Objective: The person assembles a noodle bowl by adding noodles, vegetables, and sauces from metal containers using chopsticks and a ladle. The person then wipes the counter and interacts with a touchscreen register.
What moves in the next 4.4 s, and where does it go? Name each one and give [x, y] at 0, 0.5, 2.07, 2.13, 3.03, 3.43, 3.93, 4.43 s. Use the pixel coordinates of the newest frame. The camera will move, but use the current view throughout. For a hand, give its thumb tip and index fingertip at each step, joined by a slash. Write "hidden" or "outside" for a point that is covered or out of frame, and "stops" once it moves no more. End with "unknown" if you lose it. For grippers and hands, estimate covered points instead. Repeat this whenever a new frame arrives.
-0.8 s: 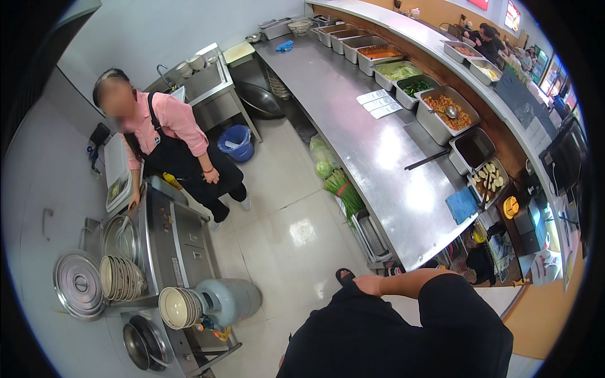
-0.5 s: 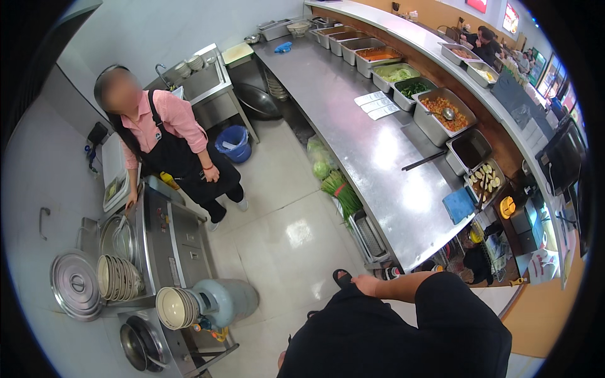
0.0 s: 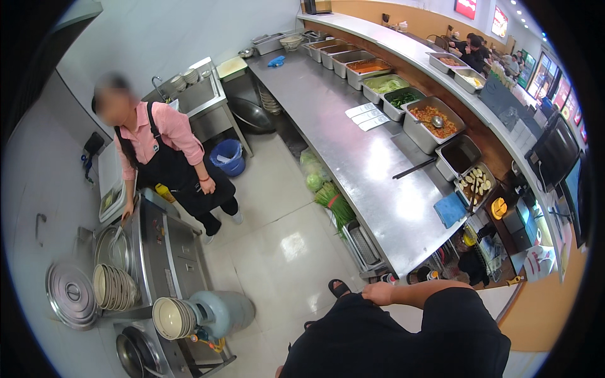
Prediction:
left hand: [291, 361]/[292, 364] [291, 353]/[292, 356] [306, 362]/[311, 363] [301, 361]/[306, 362] [306, 345]/[307, 346] [295, 334]/[292, 337] [291, 277]/[289, 279] [276, 267]/[274, 270]
right hand: [370, 303]/[367, 299] [370, 300]/[369, 297] [370, 284]/[368, 280] [377, 287]/[375, 283] [381, 286]/[380, 286] [372, 299]/[371, 298] [370, 295]/[376, 298] [363, 297]/[369, 301]

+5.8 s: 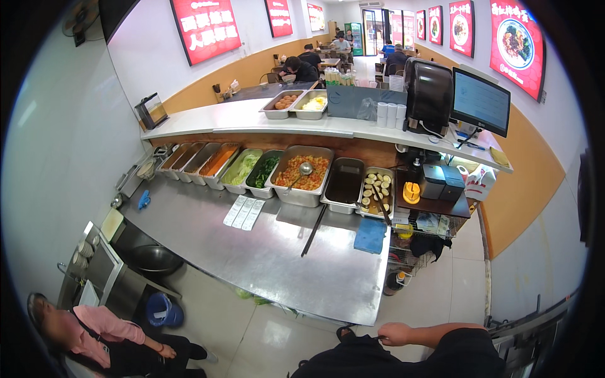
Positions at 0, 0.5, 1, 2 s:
left hand: outside outside outside [282, 367]/[283, 366]
right hand: [382, 341]/[380, 338] [377, 344]/[378, 343] [376, 349]/[370, 348] [363, 299]/[351, 315]

